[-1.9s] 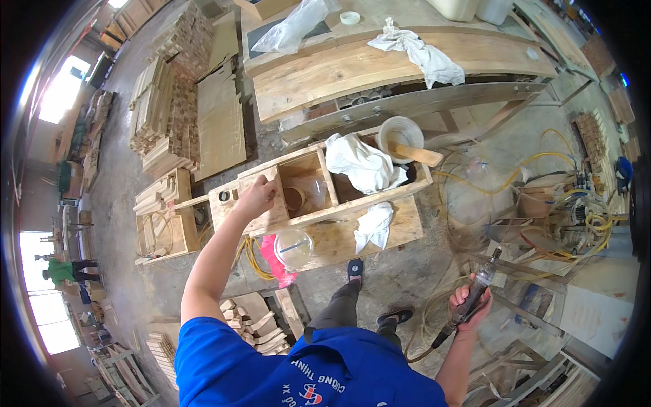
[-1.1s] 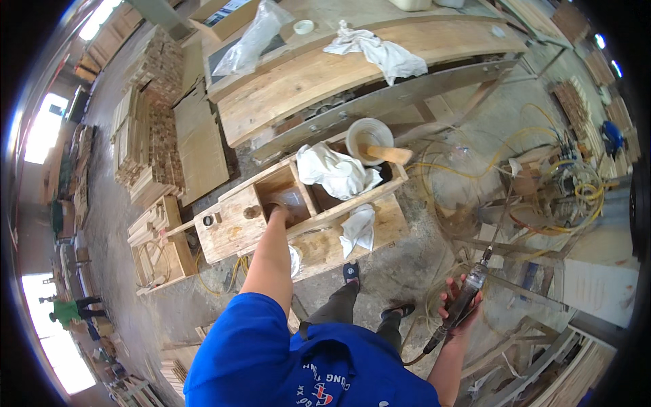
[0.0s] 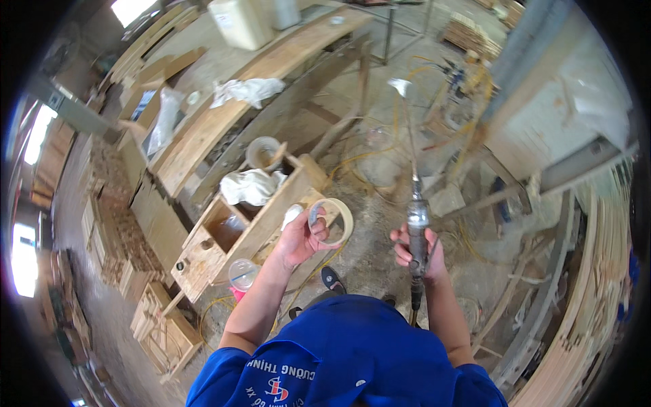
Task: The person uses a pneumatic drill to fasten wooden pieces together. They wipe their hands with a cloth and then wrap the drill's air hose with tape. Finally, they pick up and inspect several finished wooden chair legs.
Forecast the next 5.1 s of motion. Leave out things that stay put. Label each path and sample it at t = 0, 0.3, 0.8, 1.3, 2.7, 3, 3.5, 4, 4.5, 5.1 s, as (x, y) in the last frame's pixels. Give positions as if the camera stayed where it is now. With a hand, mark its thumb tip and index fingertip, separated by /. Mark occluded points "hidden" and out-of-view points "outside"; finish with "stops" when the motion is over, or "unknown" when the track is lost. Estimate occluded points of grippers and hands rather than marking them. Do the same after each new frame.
pneumatic drill with long shaft: (418, 229) (464, 259) (489, 282) (463, 266) (453, 268) (458, 269) (458, 274) (456, 276) (457, 279) (460, 280)
roll of masking tape: (331, 223) (412, 248) (463, 275) (443, 259) (426, 264) (429, 276) (434, 280) (438, 285) (433, 278) (433, 286)
left hand: (311, 208)/(321, 213) (401, 240)/(403, 240) (456, 271)/(460, 268) (430, 246)/(432, 245) (419, 269)/(423, 265) (425, 287)/(428, 277) (419, 279)/(426, 274) (434, 290)/(436, 278) (424, 276)/(420, 271) (417, 281)/(416, 281)
right hand: (432, 229)/(405, 231) (472, 265)/(450, 259) (500, 285)/(473, 271) (467, 272)/(452, 258) (463, 262)/(440, 263) (468, 261)/(446, 261) (468, 268)/(446, 268) (463, 274)/(442, 271) (456, 282)/(448, 271) (461, 284)/(449, 274)

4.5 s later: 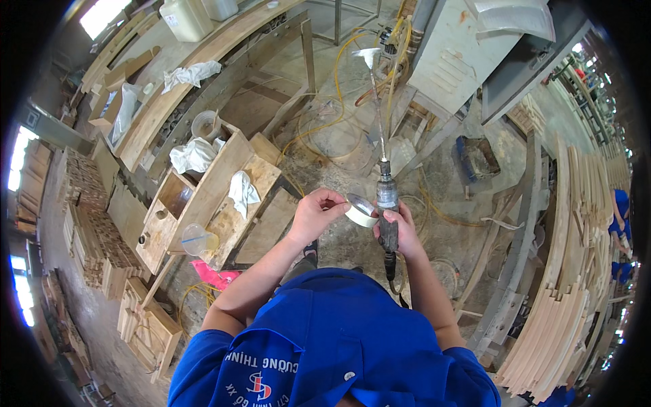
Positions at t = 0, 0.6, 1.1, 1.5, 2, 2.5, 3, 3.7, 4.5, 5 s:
pneumatic drill with long shaft: (388, 210) (392, 211) (402, 212) (401, 214) (396, 213) (380, 216) (372, 220) (387, 227) (378, 232) (381, 232)
roll of masking tape: (361, 211) (362, 219) (379, 222) (383, 228) (372, 228) (359, 220) (355, 227) (338, 232) (391, 199) (406, 200)
left hand: (347, 207)/(342, 202) (340, 212)/(341, 214) (343, 217)/(354, 200) (365, 223)/(378, 213) (365, 215)/(365, 215) (367, 215)/(360, 214) (362, 218)/(354, 216) (342, 225)/(336, 222) (376, 201)/(380, 206) (384, 200)/(391, 216)
right hand: (385, 211)/(377, 203) (393, 213)/(380, 207) (416, 208)/(390, 219) (413, 209)/(389, 225) (402, 212)/(380, 215) (387, 217)/(384, 206) (368, 226)/(373, 219) (398, 214)/(373, 225) (396, 221)/(362, 226) (400, 232)/(364, 238)

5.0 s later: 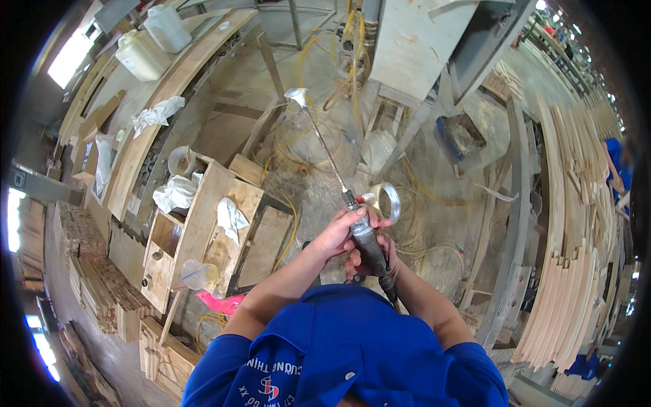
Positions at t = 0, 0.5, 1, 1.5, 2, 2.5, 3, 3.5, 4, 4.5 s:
pneumatic drill with long shaft: (365, 240) (358, 237) (351, 238) (349, 244) (364, 225) (373, 228) (363, 222) (356, 221) (356, 219) (372, 212)
roll of masking tape: (384, 203) (380, 191) (386, 194) (383, 202) (375, 192) (364, 189) (354, 186) (354, 189) (356, 188) (318, 206)
left hand: (361, 208)/(372, 222) (354, 214)/(361, 183) (353, 211)/(360, 184) (358, 219)/(359, 199) (367, 192)/(363, 191) (350, 177)/(375, 203) (322, 171)/(353, 187) (312, 175)/(345, 187) (313, 172)/(345, 185) (324, 203)/(319, 196)
right hand: (385, 236)/(350, 249) (360, 257)/(351, 257) (349, 252)/(341, 253) (341, 259)/(341, 263) (371, 219)/(355, 238) (404, 208)/(360, 233) (390, 198)/(351, 229) (383, 196)/(346, 230) (371, 203)/(345, 225) (380, 206)/(363, 210)

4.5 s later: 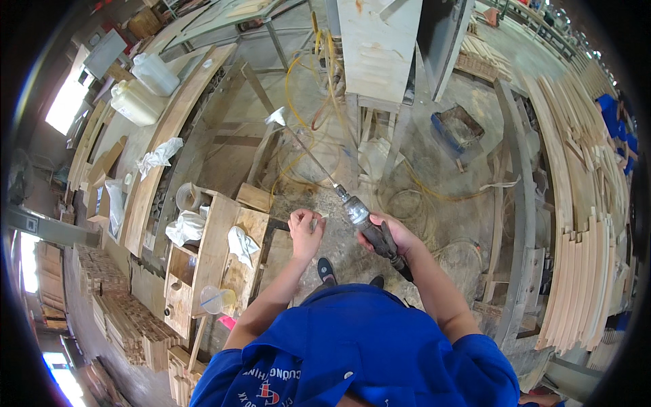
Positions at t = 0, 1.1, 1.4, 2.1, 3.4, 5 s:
pneumatic drill with long shaft: (365, 222) (366, 235) (363, 236) (360, 238) (372, 241) (341, 220)
roll of masking tape: (316, 223) (337, 244) (336, 248) (337, 248) (348, 245) (359, 214)
left hand: (322, 220)/(316, 213) (344, 229)/(343, 229) (346, 231)/(340, 232) (349, 235)/(338, 234) (356, 251)/(353, 238) (343, 220)/(343, 212)
right hand: (371, 215)/(357, 221) (377, 218)/(359, 235) (366, 232)/(355, 232) (361, 245)/(353, 230) (369, 235)/(368, 228) (370, 206)/(370, 194)

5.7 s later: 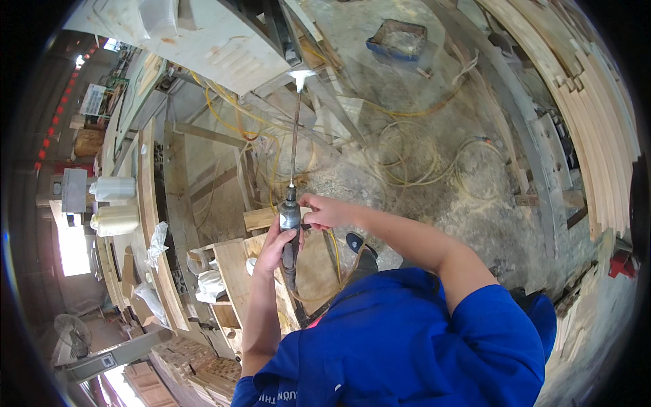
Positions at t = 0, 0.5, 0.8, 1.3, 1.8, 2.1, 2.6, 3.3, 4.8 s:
pneumatic drill with long shaft: (290, 228) (341, 212) (374, 199) (396, 206) (393, 216) (398, 221) (409, 233) (389, 235) (378, 253)
roll of masking tape: (307, 217) (365, 213) (397, 210) (416, 235) (413, 248) (414, 257) (411, 266) (415, 249) (396, 227)
left hand: (293, 230)/(294, 215) (348, 221)/(348, 210) (384, 206)/(381, 197) (402, 218)/(405, 193) (396, 227)/(405, 210) (403, 234)/(412, 218) (405, 242)/(423, 221) (399, 256)/(401, 235) (378, 265)/(379, 260)
right hand: (303, 219)/(303, 214) (363, 216)/(359, 215) (392, 204)/(389, 209) (409, 223)/(409, 227) (403, 237)/(406, 241) (409, 243)/(409, 248) (409, 249)/(412, 251) (429, 232)/(413, 229) (401, 224)/(397, 216)

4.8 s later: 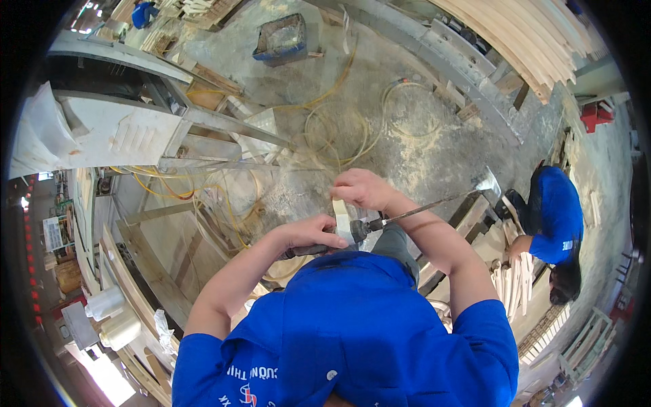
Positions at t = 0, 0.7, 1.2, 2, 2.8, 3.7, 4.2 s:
pneumatic drill with long shaft: (338, 237) (314, 219) (331, 214) (300, 213) (312, 206) (313, 214) (314, 228)
roll of masking tape: (340, 205) (352, 241) (358, 250) (344, 206) (330, 209) (330, 209) (325, 200)
left hand: (342, 248)/(344, 243) (319, 221)/(327, 219) (333, 224)/(331, 204) (295, 199)/(308, 203) (319, 206)/(317, 193) (311, 199)/(315, 203) (311, 213)/(317, 218)
right hand: (344, 199)/(335, 194) (346, 227)/(343, 226) (346, 235)/(346, 242) (345, 200)/(341, 189) (328, 207)/(330, 211) (329, 209)/(339, 213) (338, 219)/(340, 214)

